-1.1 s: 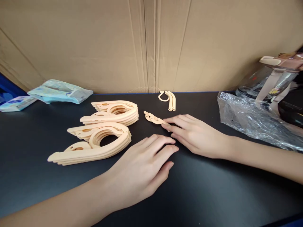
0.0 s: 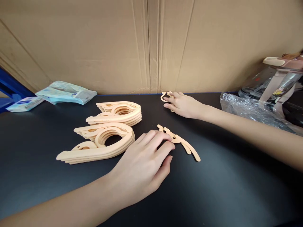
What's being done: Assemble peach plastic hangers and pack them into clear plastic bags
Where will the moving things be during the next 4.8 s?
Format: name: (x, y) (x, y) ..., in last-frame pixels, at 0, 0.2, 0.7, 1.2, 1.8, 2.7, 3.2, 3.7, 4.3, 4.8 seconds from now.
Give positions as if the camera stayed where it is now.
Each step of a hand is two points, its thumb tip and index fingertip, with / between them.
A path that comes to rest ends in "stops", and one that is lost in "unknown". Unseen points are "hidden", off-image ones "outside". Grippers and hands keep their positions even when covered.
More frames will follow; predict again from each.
peach plastic hanger hook: (164, 98) (163, 104) (174, 129) (176, 131) (182, 134) (187, 139) (196, 140) (197, 150) (207, 122) (206, 125)
curved peach hanger arm: hidden hidden (186, 128) (189, 128) (199, 135) (199, 135) (199, 135) (199, 135) (199, 135) (198, 139)
curved peach hanger arm: hidden hidden (182, 120) (190, 123) (192, 125) stops
left hand: (168, 154)/(173, 152) (167, 153)/(174, 147) (166, 151)/(173, 145) (169, 151)/(176, 144) (166, 146)/(175, 126) (170, 148)/(172, 143) (178, 161)/(172, 164) (182, 169)/(177, 175) (181, 172)/(178, 178) (180, 171)/(178, 178)
right hand: (165, 105)/(163, 98) (169, 112)/(165, 106) (192, 137)/(177, 133) (189, 137)/(180, 136) (195, 138)/(189, 139) (201, 135)/(195, 133) (194, 172)/(177, 163) (194, 172)/(188, 165) (196, 131)/(199, 130) (202, 135)/(203, 138)

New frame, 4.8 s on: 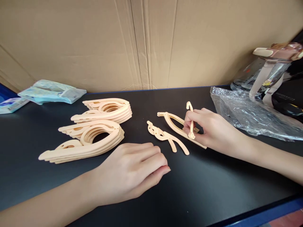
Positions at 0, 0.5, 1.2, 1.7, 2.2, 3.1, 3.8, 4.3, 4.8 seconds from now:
peach plastic hanger hook: (191, 119) (187, 126) (202, 151) (188, 119) (175, 132) (174, 126) (180, 122) (183, 124) (181, 133)
curved peach hanger arm: (182, 133) (182, 137) (182, 161) (150, 176) (156, 152) (163, 155) (165, 154) (167, 157) (169, 160)
left hand: (165, 165)/(163, 172) (165, 165)/(162, 172) (161, 157)/(175, 146) (161, 159)/(158, 155) (163, 152)/(166, 142) (163, 161)/(158, 171) (163, 161)/(158, 169) (165, 163)/(161, 169) (170, 166)/(167, 168)
right hand: (190, 129)/(190, 131) (187, 135)/(189, 138) (186, 160)/(198, 163) (187, 134)/(182, 133) (180, 137)/(180, 136) (180, 139)/(178, 137) (183, 160)/(181, 147) (180, 147)/(181, 141) (183, 156)/(182, 150)

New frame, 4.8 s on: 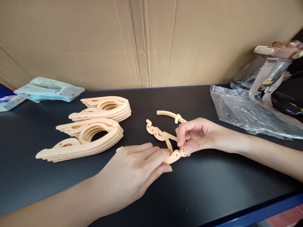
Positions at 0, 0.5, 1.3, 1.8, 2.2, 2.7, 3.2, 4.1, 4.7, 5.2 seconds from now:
peach plastic hanger hook: (180, 131) (182, 133) (186, 131) (185, 131) (184, 131) (172, 119) (167, 119) (166, 120) (170, 123) (168, 123)
curved peach hanger arm: (169, 158) (171, 162) (170, 158) (172, 160) (169, 157) (154, 151) (148, 150) (141, 154) (104, 154) (105, 154)
curved peach hanger arm: (177, 117) (177, 117) (177, 117) (177, 117) (177, 117) (179, 118) (184, 110) (186, 134) (183, 139) (183, 138)
left hand: (169, 164)/(166, 166) (172, 168)/(170, 165) (167, 163)/(163, 168) (170, 164)/(166, 166) (168, 162)/(161, 169) (154, 152)/(163, 142) (154, 146)/(161, 140) (159, 145)/(154, 157) (159, 145)/(157, 152) (161, 144)/(153, 162)
right hand: (182, 155)/(181, 149) (179, 157)/(181, 151) (182, 139)/(186, 133) (179, 143)/(187, 139) (175, 145)/(178, 139) (179, 119)/(176, 111) (185, 114)/(189, 111) (178, 144)/(176, 138) (178, 146)/(170, 136) (178, 143)/(172, 137)

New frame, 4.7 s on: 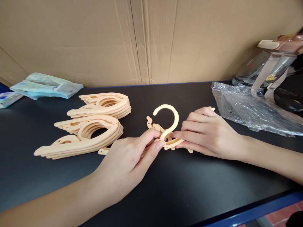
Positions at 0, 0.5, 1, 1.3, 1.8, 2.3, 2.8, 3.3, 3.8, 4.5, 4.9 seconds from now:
peach plastic hanger hook: (171, 119) (169, 120) (165, 120) (161, 121) (159, 120) (160, 122) (157, 121) (159, 121) (165, 120) (173, 124) (171, 121)
curved peach hanger arm: (185, 136) (184, 135) (183, 136) (183, 138) (183, 140) (182, 142) (181, 141) (186, 138) (183, 136) (181, 141) (182, 135)
left hand: (160, 142)/(158, 149) (161, 141)/(153, 159) (165, 141)/(153, 161) (166, 143)/(154, 162) (168, 142)/(158, 161) (171, 146)/(163, 163) (171, 142)/(161, 159) (171, 141)/(160, 160) (168, 139)/(156, 163) (167, 146)/(164, 162) (168, 140)/(167, 151)
right hand: (179, 142)/(171, 133) (179, 140)/(172, 134) (179, 143)/(170, 134) (176, 146)/(171, 136) (175, 147)/(169, 140) (172, 150)/(171, 150) (180, 144)/(172, 150) (175, 148)/(166, 137) (178, 143)/(169, 139) (177, 148)/(169, 145) (175, 144)/(170, 140)

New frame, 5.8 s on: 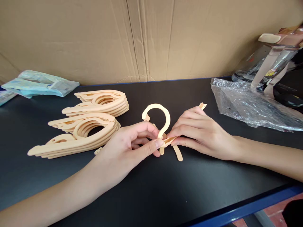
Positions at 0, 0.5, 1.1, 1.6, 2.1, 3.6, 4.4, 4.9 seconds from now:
peach plastic hanger hook: (161, 117) (159, 116) (157, 114) (160, 117) (158, 118) (164, 115) (147, 113) (143, 111)
curved peach hanger arm: (98, 151) (98, 151) (98, 152) (99, 149) (98, 149) (99, 156) (140, 150) (138, 149)
curved peach hanger arm: (179, 134) (180, 135) (179, 133) (179, 136) (179, 135) (181, 135) (180, 128) (180, 121)
left hand: (166, 141)/(163, 145) (165, 138)/(159, 145) (163, 132)/(162, 143) (167, 138)/(163, 146) (165, 140)/(161, 148) (164, 135)/(166, 145) (162, 128)/(159, 138) (161, 128)/(156, 134)
right hand: (173, 143)/(170, 139) (172, 142)/(168, 138) (172, 139)/(168, 136) (173, 140)/(168, 136) (174, 139)/(168, 136) (173, 141)/(171, 138) (214, 118)/(201, 135) unknown

